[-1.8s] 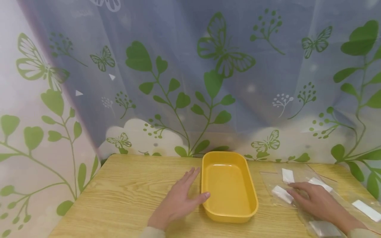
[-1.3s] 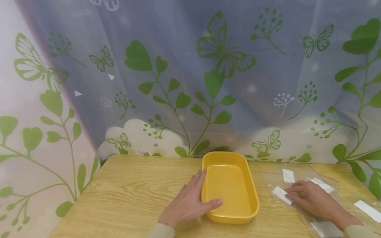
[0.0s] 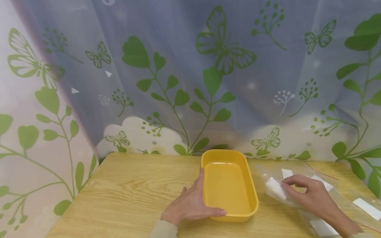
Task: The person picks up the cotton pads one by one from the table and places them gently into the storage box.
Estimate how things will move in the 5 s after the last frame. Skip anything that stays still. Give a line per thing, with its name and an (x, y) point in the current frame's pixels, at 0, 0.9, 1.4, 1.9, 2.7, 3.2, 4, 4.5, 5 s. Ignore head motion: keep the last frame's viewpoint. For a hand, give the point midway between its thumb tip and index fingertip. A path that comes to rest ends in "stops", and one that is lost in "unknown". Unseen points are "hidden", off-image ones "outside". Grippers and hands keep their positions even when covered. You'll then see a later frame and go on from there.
cotton pad in clear zip bag: (276, 188) (258, 182) (245, 180) (235, 181) (230, 188) (231, 195) stops
right hand: (277, 182) (261, 177) (249, 175) (238, 176) (234, 181) (239, 175) (265, 168) (273, 169) (280, 169)

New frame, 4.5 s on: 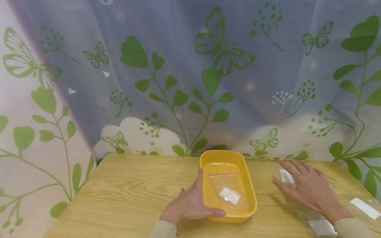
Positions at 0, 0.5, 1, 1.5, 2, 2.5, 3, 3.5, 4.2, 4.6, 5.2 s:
cotton pad in clear zip bag: (286, 176) (286, 176) (286, 176) (286, 176) (286, 176) (287, 178) (286, 178) (282, 178) (273, 180) (266, 180) (254, 182)
right hand: (272, 169) (278, 169) (282, 168) (286, 170) (286, 174) (287, 173) (285, 173) (280, 173) (275, 173) (268, 173) (254, 173)

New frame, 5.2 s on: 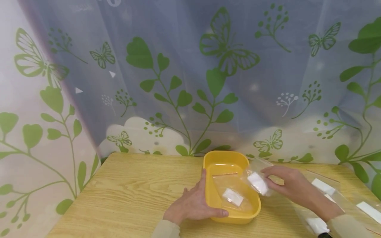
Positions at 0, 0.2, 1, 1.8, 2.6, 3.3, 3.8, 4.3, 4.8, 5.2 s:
cotton pad in clear zip bag: (258, 183) (254, 183) (236, 186) (226, 185) (222, 186) (224, 190) stops
right hand: (258, 174) (254, 173) (238, 177) (230, 177) (225, 178) (227, 174) (237, 172) (246, 173) (258, 177) (268, 180)

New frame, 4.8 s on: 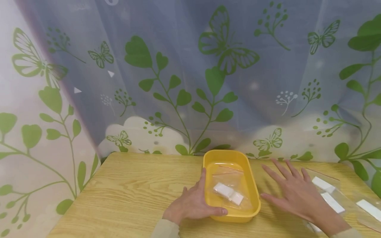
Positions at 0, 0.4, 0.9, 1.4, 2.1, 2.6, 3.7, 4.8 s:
cotton pad in clear zip bag: (316, 227) (316, 227) (316, 227) (316, 227) (316, 227) (316, 227) (314, 219) (298, 207)
right hand: (257, 176) (267, 179) (280, 183) (295, 188) (309, 202) (310, 213) (309, 214) (295, 204)

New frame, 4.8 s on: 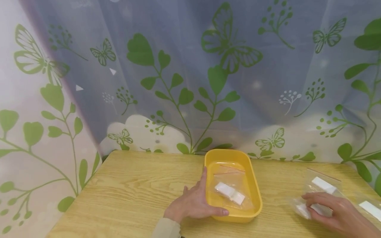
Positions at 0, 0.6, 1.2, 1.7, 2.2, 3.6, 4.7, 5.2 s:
cotton pad in clear zip bag: (305, 210) (293, 198) (280, 186) (266, 178) (255, 173) (231, 168) (227, 176) (227, 176)
right hand: (297, 204) (291, 194) (277, 182) (265, 175) (254, 171) (232, 164) (226, 162) (234, 164)

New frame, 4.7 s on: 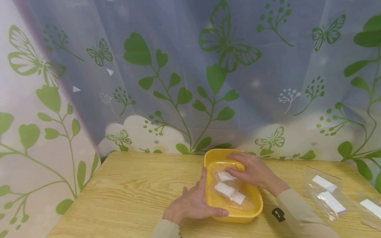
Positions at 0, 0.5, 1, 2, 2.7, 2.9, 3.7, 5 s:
right hand: (225, 162) (234, 164) (247, 167) (271, 175) (291, 181) (296, 182) (323, 186) (325, 201)

